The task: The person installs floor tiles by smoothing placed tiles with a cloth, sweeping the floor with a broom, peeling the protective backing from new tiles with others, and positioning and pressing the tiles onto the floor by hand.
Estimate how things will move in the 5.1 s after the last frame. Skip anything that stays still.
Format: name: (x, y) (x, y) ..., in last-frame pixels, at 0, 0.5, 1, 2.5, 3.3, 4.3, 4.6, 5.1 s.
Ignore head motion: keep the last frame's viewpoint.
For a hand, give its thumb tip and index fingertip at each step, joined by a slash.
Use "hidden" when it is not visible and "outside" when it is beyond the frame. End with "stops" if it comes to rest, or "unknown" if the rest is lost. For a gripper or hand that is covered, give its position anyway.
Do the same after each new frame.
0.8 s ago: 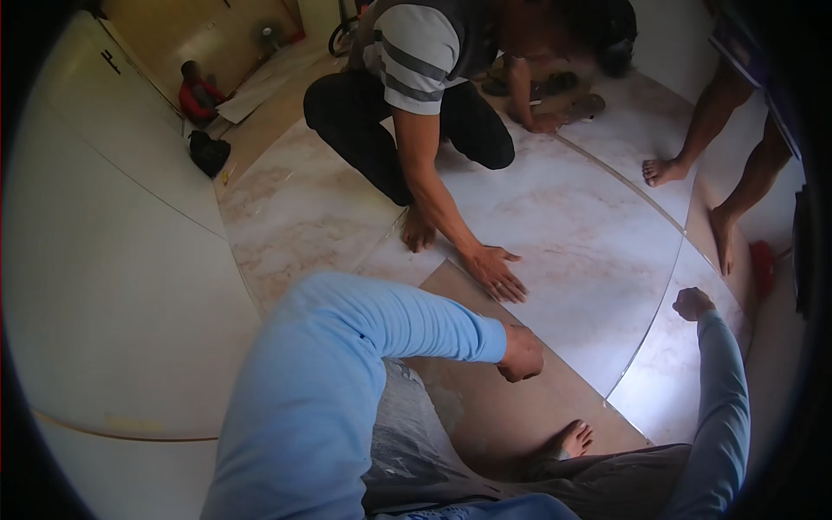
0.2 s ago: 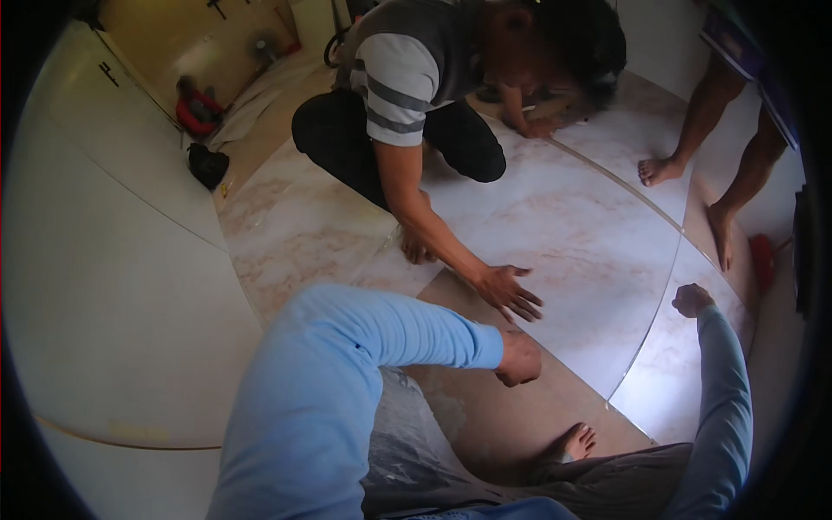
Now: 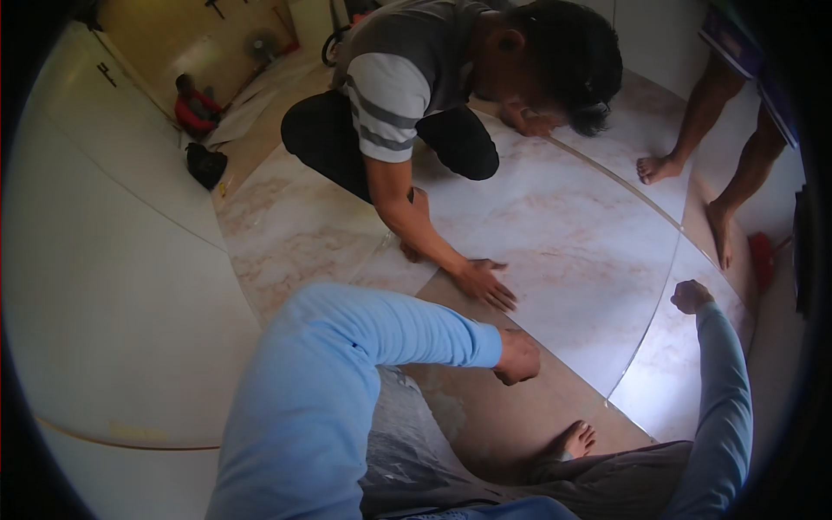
left hand: (506, 372)/(516, 375) (505, 384)/(509, 383) (510, 386)/(512, 383) (514, 388)/(514, 381) (551, 377)/(540, 374) (582, 370)/(593, 363) (610, 368)/(622, 348) (596, 356)/(599, 318)
right hand: (675, 299)/(678, 299) (673, 300)/(678, 299) (672, 300)/(676, 300) (671, 299)/(675, 297) (672, 309)/(676, 309) (655, 350)/(658, 337) (674, 389)/(690, 383) (674, 389)/(690, 383)

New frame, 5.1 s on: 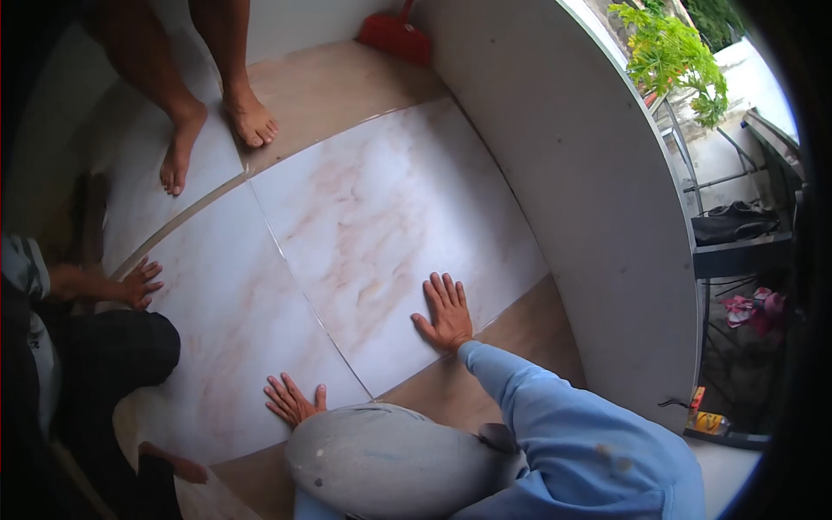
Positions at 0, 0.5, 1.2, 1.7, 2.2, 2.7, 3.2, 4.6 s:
white marble-patterned floor tile: (387, 234) (388, 234) (391, 243) (395, 247) (412, 294) stops
left hand: (321, 390)/(282, 375) (322, 391)/(281, 374) (323, 388)/(279, 374) (349, 389)/(320, 374) (309, 404)/(288, 382) (258, 459)/(234, 452) (265, 474)/(249, 482) (271, 478)/(254, 485)
right hand: (416, 315)/(429, 281) (416, 316)/(428, 280) (420, 306)/(429, 274) (508, 280)/(530, 275) (433, 402)/(442, 375) (427, 411)/(440, 377) (396, 425)/(401, 410) (526, 415)/(522, 421)

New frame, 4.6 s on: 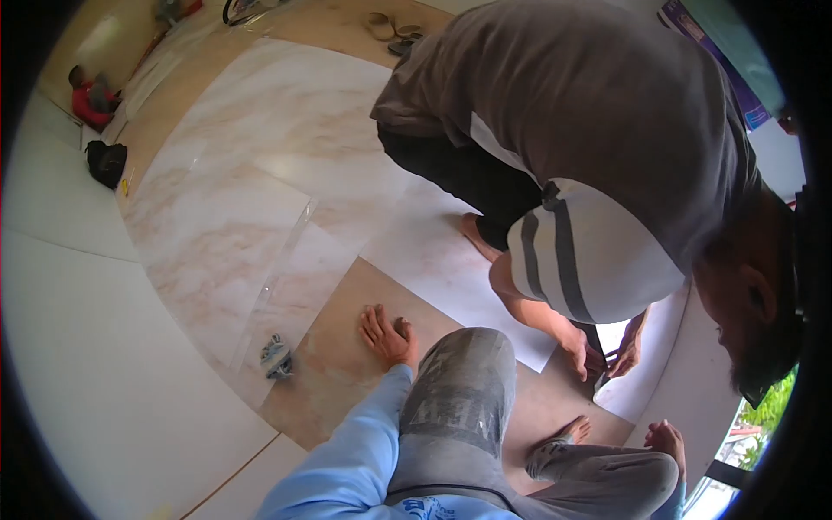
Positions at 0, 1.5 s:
left hand: (404, 322)/(380, 306) (657, 420)/(640, 426)
right hand: (669, 419)/(654, 430) (686, 369)/(680, 374)

